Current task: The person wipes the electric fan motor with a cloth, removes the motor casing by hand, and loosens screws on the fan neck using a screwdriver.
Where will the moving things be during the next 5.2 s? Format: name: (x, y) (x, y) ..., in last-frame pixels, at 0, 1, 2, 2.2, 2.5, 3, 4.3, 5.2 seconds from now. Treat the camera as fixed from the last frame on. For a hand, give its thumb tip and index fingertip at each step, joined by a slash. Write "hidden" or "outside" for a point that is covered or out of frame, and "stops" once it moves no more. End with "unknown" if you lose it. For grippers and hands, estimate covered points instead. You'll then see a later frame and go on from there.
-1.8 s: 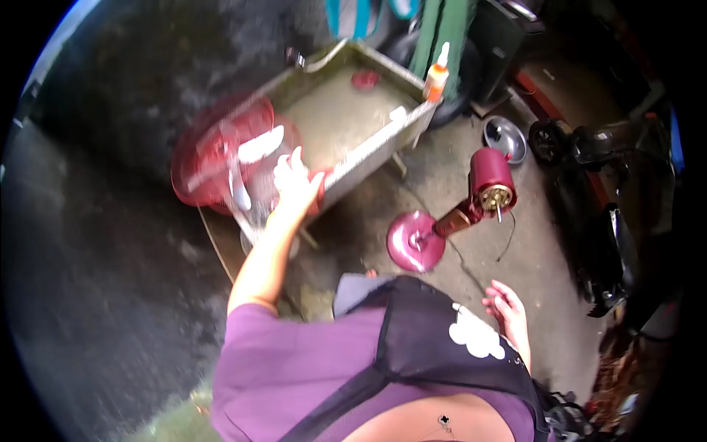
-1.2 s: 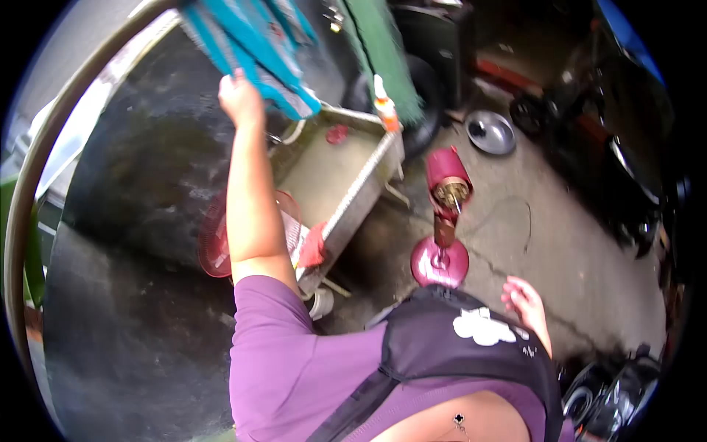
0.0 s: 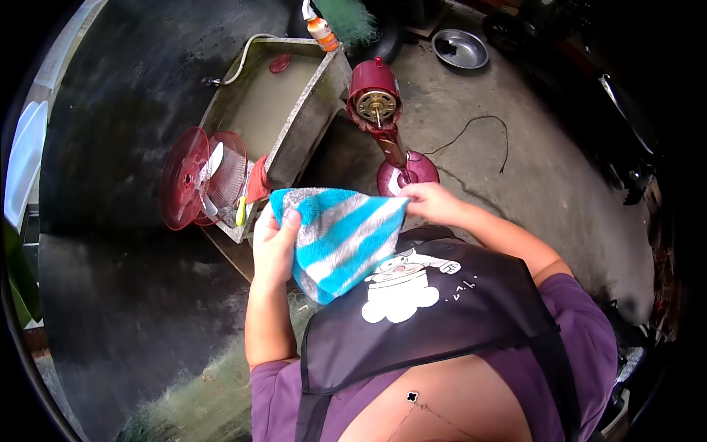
blue and white striped cloth: (334, 238) (430, 217) (407, 148) (403, 157) (419, 158) (396, 137) (429, 134) (396, 141)
left hand: (295, 210)/(303, 200) (331, 189)/(347, 181) (376, 73)/(378, 74) (377, 73)/(381, 77) (378, 68)/(384, 75) (377, 68)/(383, 75) (383, 66)/(390, 76) (377, 64)/(383, 74)
right hand: (405, 208)/(398, 204) (435, 210)/(440, 188) (389, 117)/(395, 119) (393, 139)/(398, 134) (385, 152)/(401, 135) (382, 128)/(393, 125) (401, 121)/(410, 121) (368, 131)/(373, 135)

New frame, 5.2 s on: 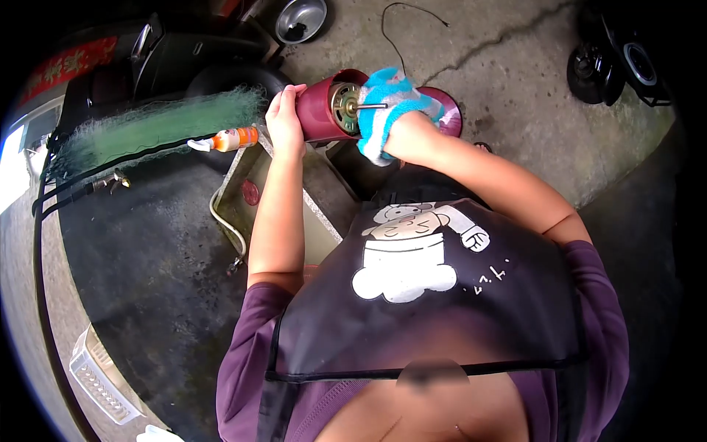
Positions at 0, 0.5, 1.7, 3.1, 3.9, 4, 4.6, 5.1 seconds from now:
blue and white striped cloth: (389, 107) (387, 117) (408, 109) (426, 91) (404, 72) (411, 73) (438, 101) (373, 115)
maroon pedestal fan with exposed motor: (337, 107) (342, 107) (357, 102) (342, 105) (349, 100) (350, 99) (347, 97) (330, 106)
left hand: (288, 88)/(304, 86) (291, 87)/(306, 85) (302, 81)/(313, 81) (288, 83)/(306, 80) (297, 80)/(310, 76) stops
right hand: (371, 129)/(380, 125) (379, 118)/(370, 115) (405, 105)/(396, 100) (418, 97)/(403, 85) (384, 90)/(379, 82) (383, 91)/(379, 85) (397, 94)/(381, 78) (367, 128)/(369, 119)

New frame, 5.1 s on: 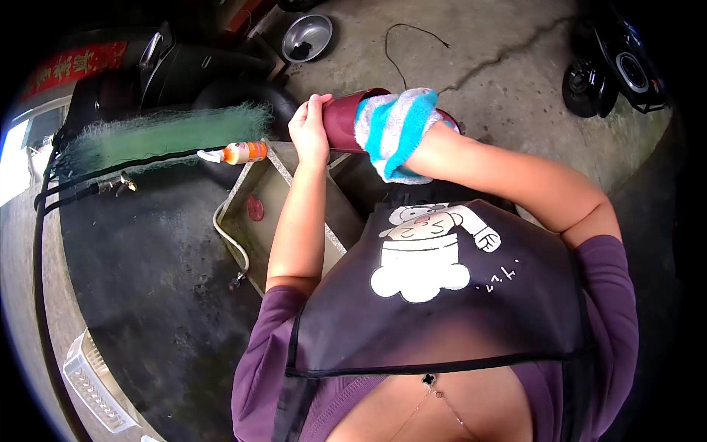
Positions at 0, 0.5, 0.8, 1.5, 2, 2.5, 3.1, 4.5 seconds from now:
blue and white striped cloth: (392, 129) (408, 136) (415, 130) (416, 159) (382, 154) (397, 157) (420, 153) (408, 143)
maroon pedestal fan with exposed motor: (348, 120) (358, 118) (359, 124) (362, 126) (356, 125) (356, 129) (357, 128) (347, 118)
left hand: (314, 96)/(329, 97) (313, 93)/(328, 93) (313, 98)/(328, 98) (308, 102)/(327, 95) (304, 111)/(318, 102) (308, 103)/(321, 96) (313, 101)/(323, 94) (276, 102)/(293, 101)
right hand: (387, 141)/(388, 133) (396, 145)/(401, 144) (408, 149)/(404, 138) (407, 176)/(407, 168) (365, 184)/(361, 174) (368, 166)/(373, 169) (403, 159)/(403, 157) (405, 158)/(406, 157)

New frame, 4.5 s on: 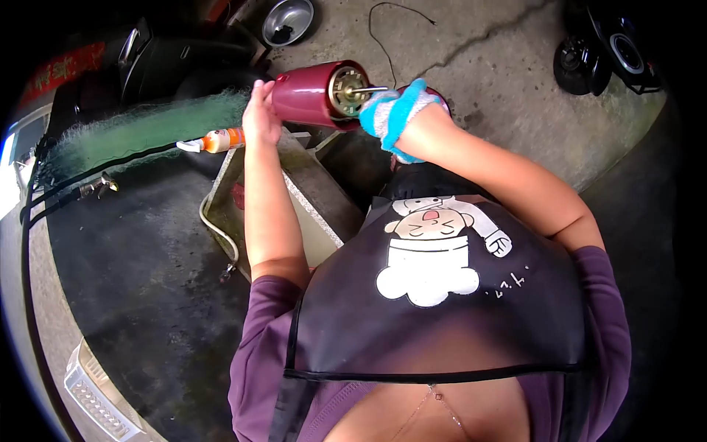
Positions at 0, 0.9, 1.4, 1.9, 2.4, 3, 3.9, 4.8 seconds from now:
blue and white striped cloth: (395, 116) (377, 120) (413, 88) (377, 79) (377, 93) (376, 92) (374, 114) (414, 111)
maroon pedestal fan with exposed motor: (329, 95) (323, 101) (323, 92) (320, 90) (313, 87) (307, 86) (324, 75) (333, 73)
left hand: (252, 82)/(271, 81) (354, 134)/(270, 115) (341, 122)/(263, 100) (342, 114)/(263, 111) (340, 115)/(267, 116) (333, 115)/(311, 98) (347, 118)/(309, 93) (351, 111)/(318, 93)
right hand: (393, 132)/(394, 131) (363, 137)/(362, 129) (391, 91)/(386, 82) (362, 84)/(342, 72) (355, 88)/(337, 74) (354, 81)/(348, 77) (382, 134)/(378, 125) (428, 98)/(439, 91)

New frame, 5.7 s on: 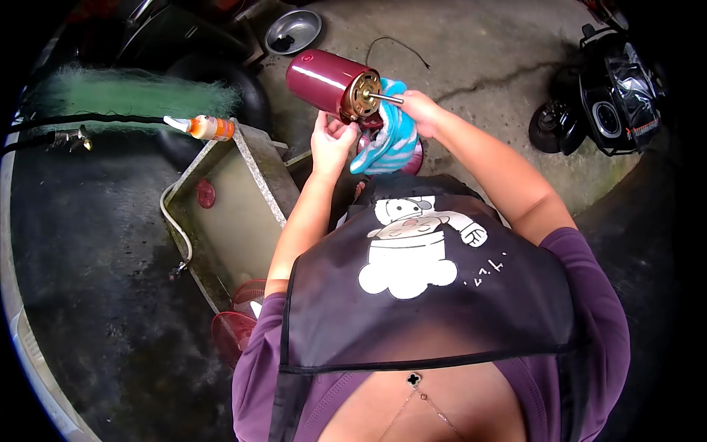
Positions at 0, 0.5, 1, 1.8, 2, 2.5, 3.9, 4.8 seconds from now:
blue and white striped cloth: (389, 135) (451, 58) (388, 94) (518, 56) (438, 74) (432, 111) (472, 136) (409, 120)
left hand: (354, 126)/(334, 101) (356, 133)/(288, 104) (356, 131)/(290, 94) (347, 129)/(286, 97) (344, 121)/(284, 83) (347, 109)/(291, 74) (341, 93)/(287, 68) (335, 135)/(276, 108)
right hand: (386, 100)/(383, 104) (412, 86)/(401, 74) (366, 64)/(363, 57) (559, 59)/(517, 22) (432, 59)/(405, 48) (415, 99)/(403, 89) (479, 119)/(458, 98) (402, 86)/(393, 88)

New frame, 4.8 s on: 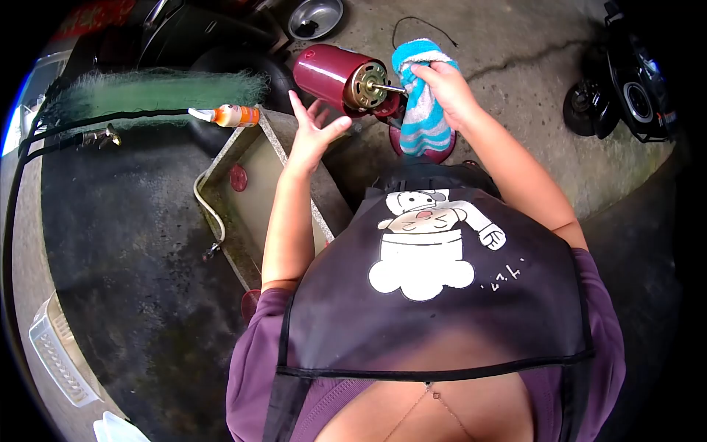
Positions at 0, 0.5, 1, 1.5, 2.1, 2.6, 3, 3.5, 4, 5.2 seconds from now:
blue and white striped cloth: (422, 99) (407, 109) (398, 110) (371, 81) (363, 56) (347, 38) (324, 25) (354, 53) (420, 81) (400, 93)
maroon pedestal fan with exposed motor: (348, 81) (344, 75) (344, 66) (313, 45) (295, 30) (295, 30) (296, 35) (314, 40) (335, 45) (340, 53)
left hand: (347, 118)/(291, 95) (350, 115)/(295, 79) (337, 98)/(299, 64) (307, 73)/(288, 59) (293, 55)/(290, 54) (312, 52)/(287, 49) (325, 52)/(281, 52) (363, 66)/(293, 57) (379, 78)/(307, 63) (378, 85)/(312, 75)
right hand: (411, 65)/(404, 68) (384, 93)/(378, 77) (366, 81)/(368, 71) (327, 44)/(332, 37) (315, 20)/(322, 12) (307, 16)/(306, 4) (311, 25)/(306, 14) (336, 47)/(334, 32) (412, 70)/(409, 61) (379, 104)/(379, 85)

